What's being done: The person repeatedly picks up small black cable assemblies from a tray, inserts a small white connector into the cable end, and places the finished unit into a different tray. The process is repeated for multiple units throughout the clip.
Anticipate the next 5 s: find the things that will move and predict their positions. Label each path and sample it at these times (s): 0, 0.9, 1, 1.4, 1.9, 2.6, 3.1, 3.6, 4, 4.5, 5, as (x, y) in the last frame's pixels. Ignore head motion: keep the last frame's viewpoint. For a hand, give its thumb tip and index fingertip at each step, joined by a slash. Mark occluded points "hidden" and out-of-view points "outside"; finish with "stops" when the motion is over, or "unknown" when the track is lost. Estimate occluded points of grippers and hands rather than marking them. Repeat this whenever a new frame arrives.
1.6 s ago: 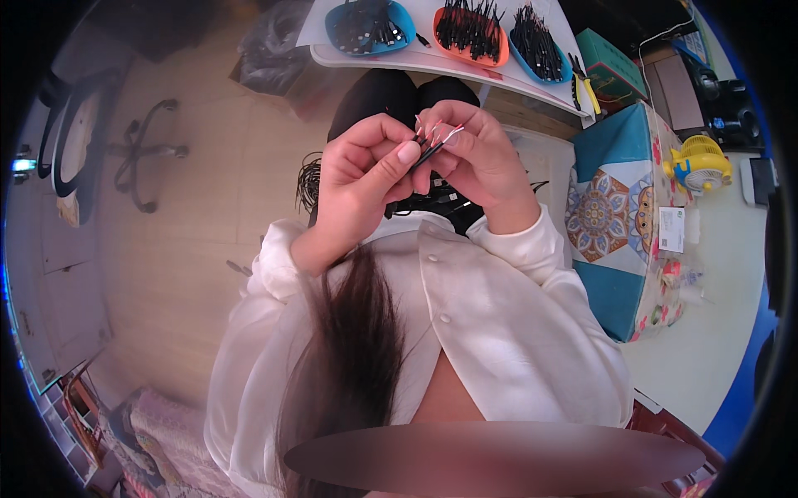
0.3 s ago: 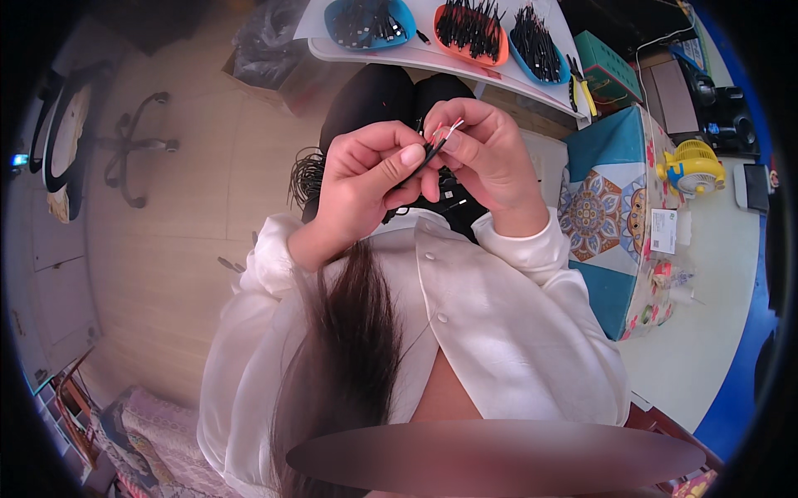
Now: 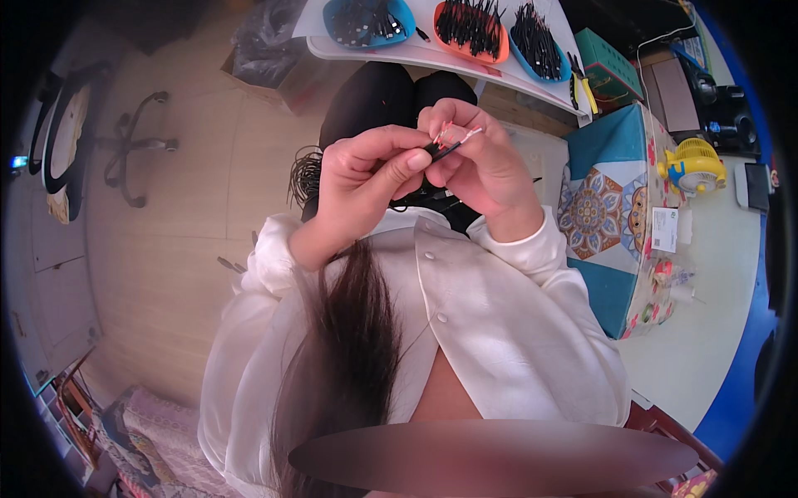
bundle of black cables: (435, 151) (424, 132) (426, 132) (424, 120) (443, 143) (440, 149) (442, 154) (431, 151) (427, 111) (414, 103) (425, 123)
left hand: (421, 154)/(434, 144) (419, 135)/(429, 131) (419, 131)/(430, 131) (417, 122)/(432, 121) (433, 148)/(448, 146) (436, 153)/(450, 156) (440, 158)/(452, 162) (430, 155)/(442, 159) (422, 116)/(432, 123) (409, 104)/(415, 115) (419, 129)/(424, 136)
right hand: (448, 129)/(440, 132) (454, 114)/(453, 107) (451, 116)/(452, 108) (453, 115)/(442, 115) (465, 120)/(444, 120) (454, 128)/(438, 138) (448, 138)/(433, 132) (437, 133)/(424, 120) (465, 74)/(450, 99) (471, 70)/(463, 55) (451, 126)/(452, 105)

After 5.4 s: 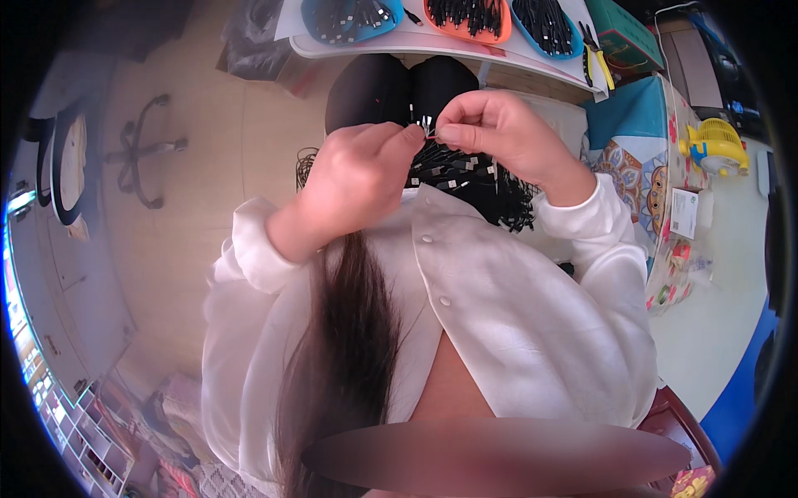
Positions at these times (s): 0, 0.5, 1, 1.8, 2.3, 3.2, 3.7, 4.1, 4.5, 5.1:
bundle of black cables: (423, 136) (423, 144) (416, 147) (405, 140) (425, 162) (420, 152) (434, 165) (431, 158) (437, 162) (428, 107)
left hand: (412, 145)/(419, 133) (411, 156)/(419, 142) (411, 154)/(416, 155) (389, 136)/(404, 136) (412, 163)/(421, 157) (414, 151)/(427, 147) (418, 161)/(436, 156) (423, 161)/(434, 155) (428, 162)/(438, 158) (420, 103)/(428, 99)
right hand: (443, 139)/(440, 131) (443, 146)/(452, 135) (449, 147)/(437, 122) (444, 139)/(440, 109) (442, 157)/(435, 158) (446, 156)/(440, 151) (450, 165)/(459, 158) (451, 170)/(457, 149) (448, 168)/(457, 153) (452, 130)/(461, 84)

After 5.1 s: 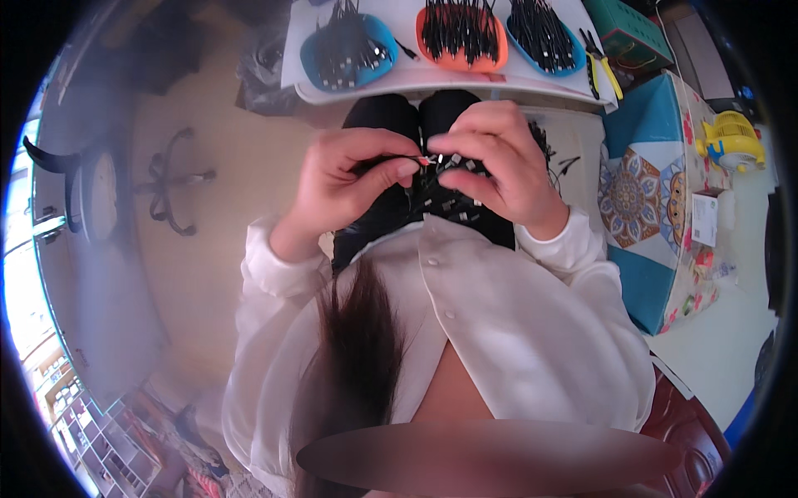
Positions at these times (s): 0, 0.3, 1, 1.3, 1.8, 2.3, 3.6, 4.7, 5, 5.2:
bundle of black cables: (419, 161) outside outside outside outside outside outside (581, 133) (684, 225) hidden
left hand: (410, 158)/(418, 152) outside outside outside outside outside outside (622, 119)/(625, 81) (501, 114)/(506, 86) (413, 145)/(419, 134)
right hand: (444, 180)/(446, 135) (454, 117)/(447, 106) (434, 128)/(426, 119) (435, 131)/(428, 119) (435, 131)/(428, 120) (433, 134)/(426, 126) (433, 130)/(427, 122) (510, 168)/(500, 134) (663, 223)/(648, 212) (603, 178)/(593, 184)

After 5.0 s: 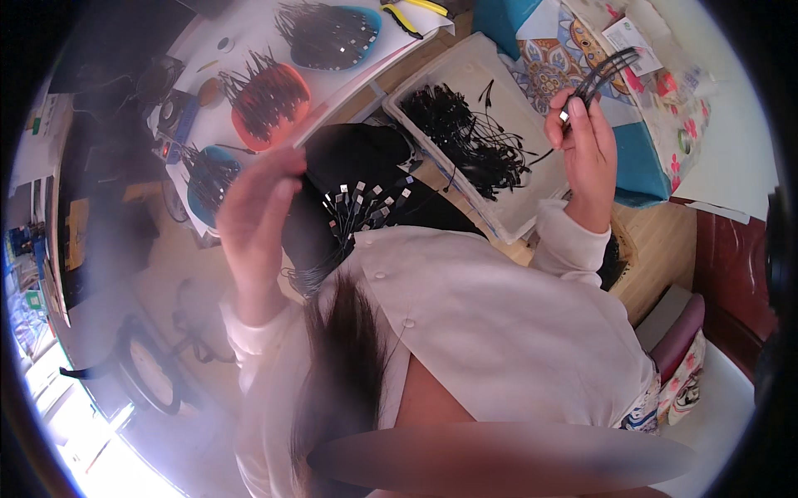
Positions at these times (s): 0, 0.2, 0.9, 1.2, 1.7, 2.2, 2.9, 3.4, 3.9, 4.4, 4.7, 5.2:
bundle of short black cables: hidden hidden hidden hidden (166, 181) (260, 167) (253, 147) (258, 188) (244, 227) (268, 264) (285, 283) (293, 275)
short black connector cable: hidden hidden hidden hidden hidden hidden hidden (367, 53) (226, 178) (231, 222) (232, 261) (242, 262)
left hand: (289, 184)/(284, 151) (294, 226)/(296, 210) (210, 186)/(209, 188) (216, 162)/(215, 165) (185, 179)/(183, 176) (226, 143)/(242, 134) (244, 149)/(258, 138) (219, 171)/(230, 159) (243, 239)/(247, 224) (271, 269)/(264, 260) (283, 284)/(283, 280) (297, 280)/(293, 267)
right hand: (569, 99)/(546, 102) (509, 90)/(506, 102) (380, 120)/(385, 125) (284, 93)/(299, 86) (283, 91)/(301, 83) (280, 121)/(291, 121) (345, 32)/(355, 24) (344, 44)/(343, 46) (254, 212)/(246, 204) (270, 259)/(267, 249) (277, 278)/(273, 271) (286, 268)/(288, 263)

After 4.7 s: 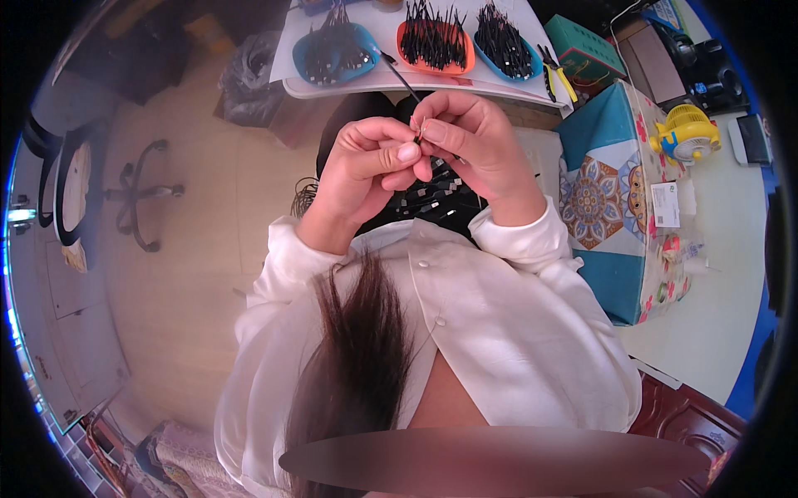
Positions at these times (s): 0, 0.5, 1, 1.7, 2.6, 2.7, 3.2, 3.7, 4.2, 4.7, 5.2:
bundle of short black cables: (416, 142) (419, 147) (351, 134) (406, 122) (406, 161) (391, 172) (276, 246) (299, 184) (372, 199) (387, 176) (385, 179)
short black connector cable: (403, 80) (389, 94) (421, 110) (419, 122) hidden hidden hidden hidden hidden hidden hidden
long black USB cable: hidden hidden hidden hidden hidden hidden hidden (372, 237) (411, 270) stops
left hand: (405, 144)/(414, 139) (415, 154)/(420, 142) (346, 99)/(361, 93) (401, 127)/(407, 115) (401, 170)/(414, 168) (384, 181)/(394, 174) (249, 207)/(261, 201) (271, 153)/(292, 147) (366, 198)/(388, 198) (386, 182)/(399, 167) (383, 185)/(394, 168)
right hand: (432, 126)/(417, 123) (432, 132)/(427, 133) (426, 126)/(406, 125) (431, 127)/(429, 116) (420, 148)/(403, 138) (403, 158)/(382, 154) (358, 185)/(361, 180) (401, 242)/(405, 235) (419, 143)/(403, 137) (406, 173)/(403, 159) (418, 173)/(405, 162)

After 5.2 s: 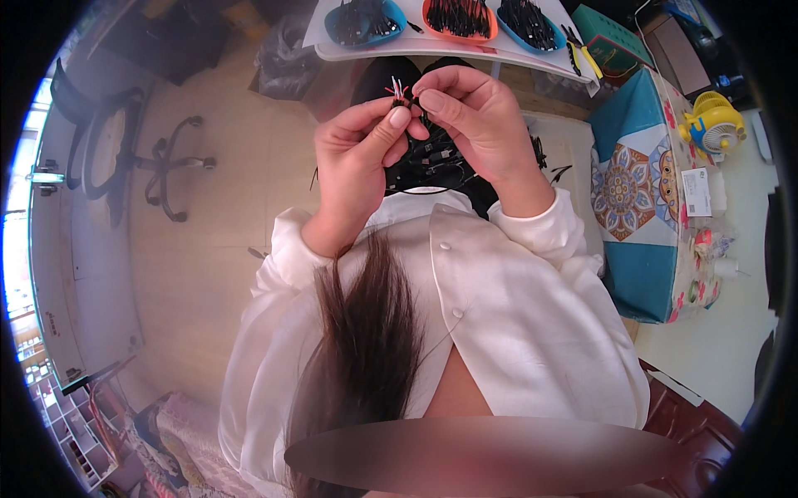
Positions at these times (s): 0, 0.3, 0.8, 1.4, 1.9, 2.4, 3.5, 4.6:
bundle of short black cables: (400, 106) (400, 107) (420, 133) (426, 134) (426, 134) (430, 134) (430, 142) (428, 152)
left hand: (399, 111)/(410, 97) (398, 114)/(416, 105) (412, 135)/(425, 145) (419, 137)/(434, 141) (421, 137)/(439, 140) (426, 134)/(442, 139) (429, 139)/(435, 148) (422, 156)/(425, 157)
right hand: (433, 96)/(420, 89) (436, 99)/(427, 100) (441, 117)/(430, 115) (442, 111)/(431, 124) (437, 115)/(430, 123) (436, 122)/(429, 124) (430, 119)/(436, 129) (453, 155)/(457, 139)

